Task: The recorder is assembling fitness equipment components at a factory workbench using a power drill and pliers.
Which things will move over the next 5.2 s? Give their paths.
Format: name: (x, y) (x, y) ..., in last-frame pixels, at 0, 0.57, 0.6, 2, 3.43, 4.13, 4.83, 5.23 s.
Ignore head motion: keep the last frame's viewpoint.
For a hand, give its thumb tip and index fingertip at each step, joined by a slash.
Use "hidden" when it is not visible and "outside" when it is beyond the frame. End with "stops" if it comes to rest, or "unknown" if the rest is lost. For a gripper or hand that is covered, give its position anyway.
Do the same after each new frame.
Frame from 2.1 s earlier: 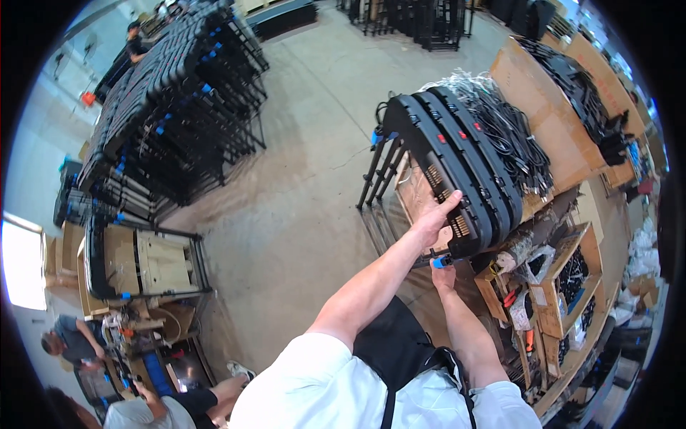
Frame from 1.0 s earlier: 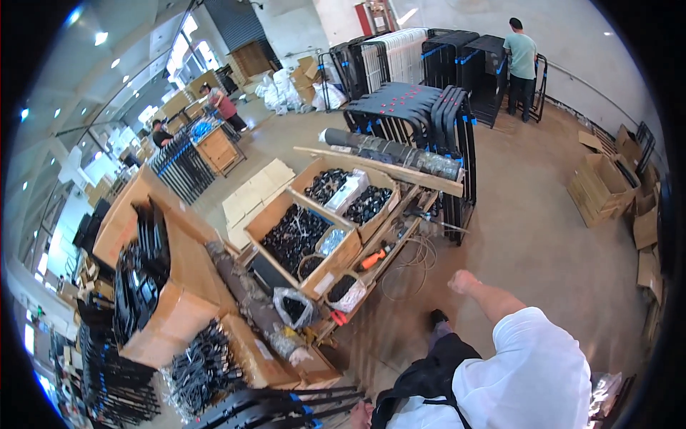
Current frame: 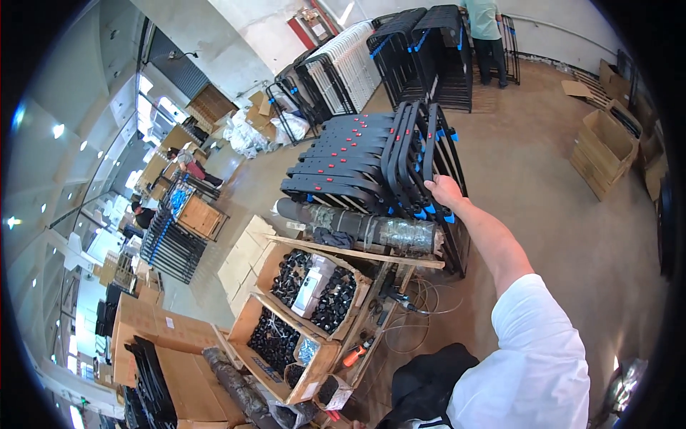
black U-shaped tube frame with blue clips: (442, 182) (483, 234) (483, 239) (300, 327) (326, 319) stops
black pneumatic drill with air hose: (401, 300) (401, 300) (401, 300) hidden (392, 310) (415, 281) (392, 223) (389, 218)
left hand: (356, 418)/(356, 420) (468, 268)/(469, 264) (476, 267)/(478, 267) (289, 421)/(297, 422) (256, 415)/(261, 402) (331, 296)/(342, 294) (396, 212)/(402, 214) (392, 208)/(398, 210)
right hand: (427, 183)/(434, 187) (500, 276)/(497, 287) (507, 280)/(503, 291) (405, 241)/(406, 246) (395, 298)/(398, 287) (424, 292)/(432, 290) (404, 238)/(418, 236) (401, 234)/(415, 232)

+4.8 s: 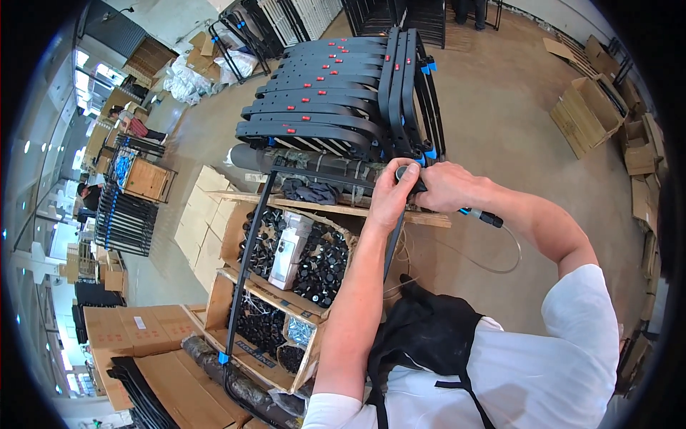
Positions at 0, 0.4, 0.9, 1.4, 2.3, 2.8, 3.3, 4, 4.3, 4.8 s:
black pneumatic drill with air hose: (413, 180) (409, 174) (407, 181) (413, 178) (298, 153) (246, 150) (247, 153) (247, 152) (227, 187) (205, 277)
left hand: (415, 165)/(419, 165) (410, 159)/(414, 160) (409, 169)/(413, 169) (414, 165)/(418, 168) (293, 139)/(297, 138) (240, 139)/(245, 139) (242, 143)/(247, 141) (239, 141)/(244, 140) (219, 178)/(225, 176) (193, 269)/(198, 267)
right hand: (424, 198)/(437, 195) (421, 194)/(433, 189) (420, 199)/(429, 191) (426, 200)/(434, 193) (307, 170)/(325, 169) (256, 160)/(267, 158) (257, 161)/(272, 160) (262, 164)/(270, 160) (236, 202)/(247, 191) (215, 284)/(224, 275)

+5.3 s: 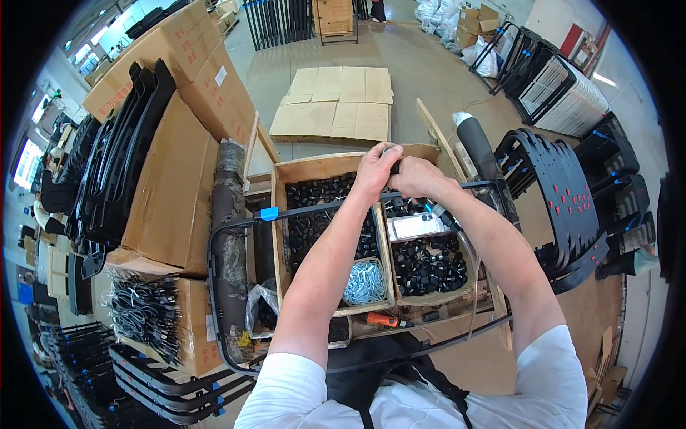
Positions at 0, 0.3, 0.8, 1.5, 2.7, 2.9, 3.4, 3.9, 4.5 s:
black pneumatic drill with air hose: (393, 166) (396, 171) (393, 172) (427, 236) (428, 365) (425, 365) (423, 363) (426, 364) (361, 350)
left hand: (399, 149)/(401, 152) (403, 158)/(404, 160) (400, 158)/(401, 160) (442, 222)/(442, 222) (440, 359)/(440, 354) (434, 360)/(434, 355) (434, 357)/(433, 353) (438, 360)/(438, 356) (339, 330)/(349, 335)
right hand: (394, 185)/(406, 193) (393, 190)/(405, 194) (395, 194)/(401, 196) (429, 260)/(441, 254) (428, 380)/(441, 371) (425, 380)/(436, 367) (426, 379)/(431, 367) (429, 379)/(433, 367) (376, 369)/(376, 340)

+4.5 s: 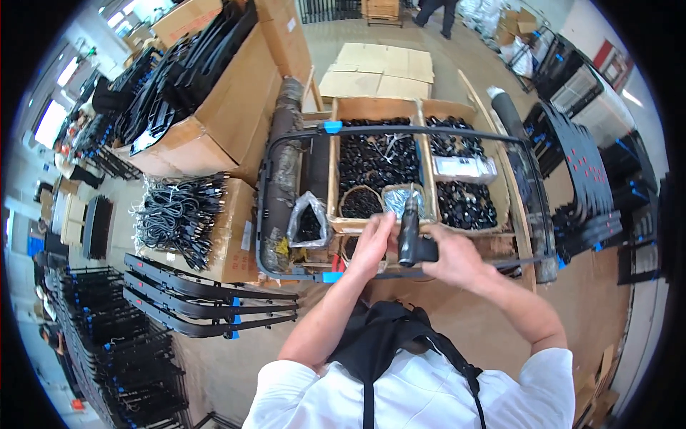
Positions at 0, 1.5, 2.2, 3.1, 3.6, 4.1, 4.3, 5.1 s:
black pneumatic drill with air hose: (412, 240) (332, 180) (331, 178) (336, 182) (342, 180) stops
left hand: (395, 214)/(400, 228) (331, 165)/(323, 176) (331, 164)/(320, 173) (341, 172)/(327, 178) (344, 171)/(329, 174) stops
right hand: (425, 263)/(426, 231) (337, 198)/(343, 168) (335, 196)/(336, 175) (343, 202)/(346, 178) (350, 200)/(352, 175) (350, 199)/(351, 170) stops

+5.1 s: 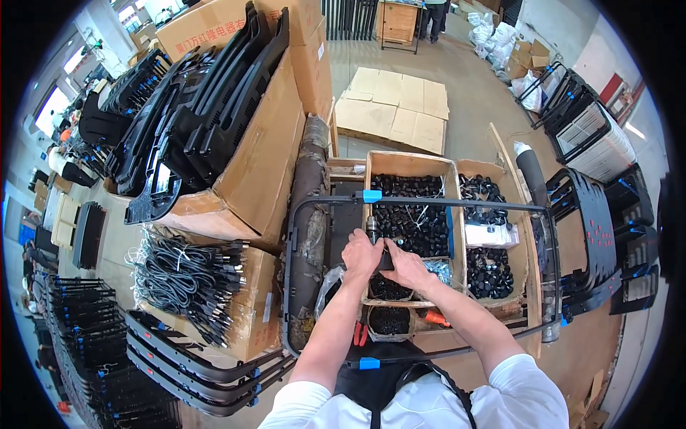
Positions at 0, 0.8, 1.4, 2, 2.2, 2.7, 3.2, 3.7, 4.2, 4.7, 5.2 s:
black pneumatic drill with air hose: (377, 249) (377, 245) (377, 248) (377, 253) (377, 267) (387, 377) (356, 393) (354, 391) (354, 385) stops
left hand: (381, 240)/(361, 239) (380, 235)/(358, 242) (381, 239)/(361, 242) (381, 244)/(360, 247) (381, 258)/(361, 263) (393, 373)/(381, 366) (353, 383)/(353, 387) (356, 382)/(351, 383) (356, 377)/(348, 378) stops
right hand: (384, 273)/(388, 239) (384, 268)/(388, 236) (384, 270)/(385, 248) (385, 276)/(384, 253) (389, 291)/(387, 266) (396, 395)/(398, 378) (370, 412)/(369, 393) (363, 409)/(368, 388) (362, 405)/(367, 381) (361, 405)/(364, 391) (363, 410)/(364, 395)

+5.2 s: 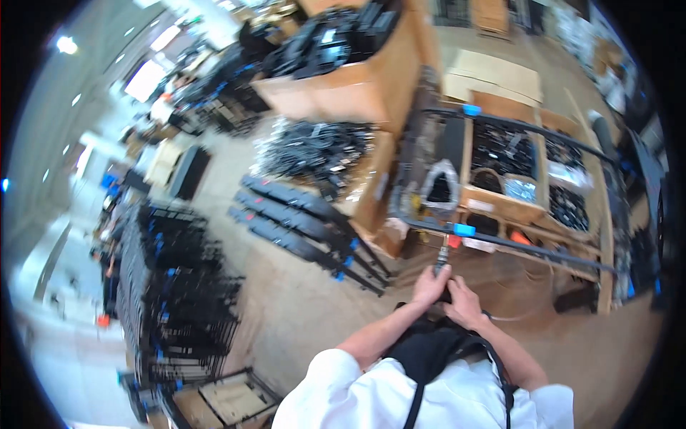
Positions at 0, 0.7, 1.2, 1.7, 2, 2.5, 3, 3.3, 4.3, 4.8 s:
black pneumatic drill with air hose: (442, 277) (449, 289) (449, 287) (450, 281) (451, 279) (450, 280) (450, 284) (447, 301) (563, 263) (561, 264)
left hand: (446, 268)/(438, 272) (454, 276)/(449, 286) (455, 274)/(448, 282) (457, 270)/(447, 276) (457, 267)/(447, 274) (458, 268)/(449, 275) (456, 276)/(448, 285) (455, 294)/(446, 304) (556, 215)/(556, 214) (540, 229)/(539, 223)
right hand: (443, 305)/(448, 286) (450, 315)/(461, 291) (452, 313)/(463, 289) (454, 308)/(467, 280) (456, 306)/(468, 276) (454, 307)/(459, 288) (452, 313)/(458, 292) (448, 328)/(457, 307) (562, 275)/(574, 267) (569, 279)/(576, 270)

